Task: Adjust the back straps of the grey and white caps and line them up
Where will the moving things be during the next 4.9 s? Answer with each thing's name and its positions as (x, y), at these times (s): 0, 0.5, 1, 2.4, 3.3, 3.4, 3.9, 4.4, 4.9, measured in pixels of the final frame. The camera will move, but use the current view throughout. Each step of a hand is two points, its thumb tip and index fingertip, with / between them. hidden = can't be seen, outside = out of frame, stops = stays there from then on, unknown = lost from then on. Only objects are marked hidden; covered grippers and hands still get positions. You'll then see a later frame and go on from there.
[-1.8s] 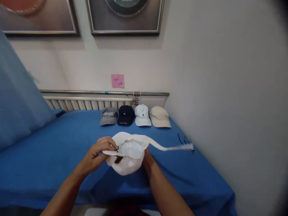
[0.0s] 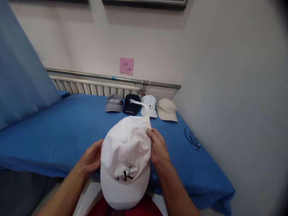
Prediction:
white CK cap: (126, 161) (125, 166) (126, 166) (117, 143) (102, 155) (105, 152) (102, 156) (109, 156) (112, 156)
left hand: (104, 140)/(110, 138) (110, 147)/(119, 143) (108, 142)/(118, 140) (82, 134)/(88, 129) (91, 155)/(96, 156) (90, 155)/(94, 157) (85, 154)/(87, 158) (92, 153)/(93, 159) (106, 159)/(107, 162)
right hand: (146, 130)/(147, 131) (140, 148)/(135, 149) (140, 142)/(133, 142) unknown

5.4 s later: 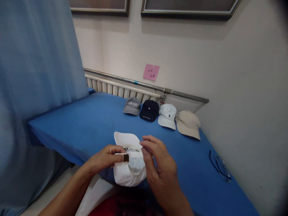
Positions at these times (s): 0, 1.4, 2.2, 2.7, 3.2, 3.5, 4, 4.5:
left hand: (127, 157)/(125, 162) (125, 160)/(123, 165) (126, 162)/(123, 164) (126, 163)/(123, 165) (126, 163)/(122, 166) (128, 162)/(125, 165) stops
right hand: (144, 151)/(138, 144) (134, 161)/(133, 163) (133, 163)/(133, 165) (132, 164)/(132, 167) (131, 167)/(132, 168) (132, 166)/(134, 163) (136, 167)/(133, 162) (136, 167)/(135, 163)

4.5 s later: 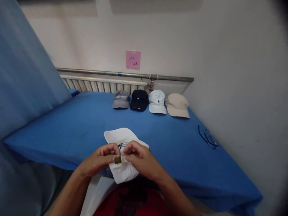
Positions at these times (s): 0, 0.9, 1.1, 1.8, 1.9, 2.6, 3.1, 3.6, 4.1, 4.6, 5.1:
left hand: (119, 156)/(118, 158) (117, 157)/(115, 158) (116, 157)/(115, 158) (119, 156)/(117, 157) (120, 155)/(118, 157) (119, 155)/(123, 151) (119, 154)/(116, 152) (116, 152)/(115, 158) (112, 152)/(108, 161) (109, 155)/(107, 160) (121, 159)/(121, 162)
right hand: (128, 158)/(125, 155) (125, 155)/(126, 152) (125, 156)/(125, 153) (123, 157)/(122, 153) (126, 157)/(121, 154) (115, 162)/(112, 159) (121, 162)/(115, 153) (121, 159)/(117, 156) (122, 160)/(118, 155) (127, 159)/(122, 155) (126, 159)/(121, 154)

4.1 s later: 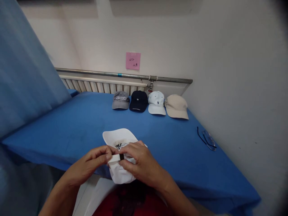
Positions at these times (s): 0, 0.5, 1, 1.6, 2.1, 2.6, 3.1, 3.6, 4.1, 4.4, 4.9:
left hand: (112, 153)/(107, 162) (109, 156)/(107, 161) (121, 161)/(120, 164) (124, 162)/(120, 167) (114, 149)/(121, 159) (121, 161)/(122, 163) (119, 156)/(120, 159) (122, 154)/(121, 157) (125, 157)/(121, 160) (124, 154)/(122, 158) (123, 152)/(125, 148)
right hand: (121, 162)/(118, 156) (127, 160)/(122, 156) (126, 161)/(121, 155) (122, 162)/(128, 165) (128, 154)/(134, 161) (123, 159)/(121, 159) (136, 149)/(137, 149) (139, 146)/(140, 148) (135, 147)/(135, 148) (131, 150)/(129, 147) (134, 156)/(132, 150)

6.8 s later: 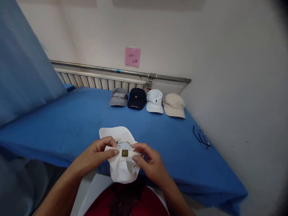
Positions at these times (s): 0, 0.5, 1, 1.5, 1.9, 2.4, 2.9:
white CK cap: (122, 155) (125, 168) (131, 175) (122, 151) (126, 134) (133, 124) (135, 120)
left hand: (119, 150)/(115, 153) (114, 153)/(114, 157) (104, 143)/(102, 153) (107, 117)/(113, 116) (119, 116)/(122, 113) (125, 111)/(128, 108) (128, 111)/(131, 110)
right hand: (133, 157)/(131, 148) (140, 151)/(134, 146) (167, 149)/(167, 146) unknown

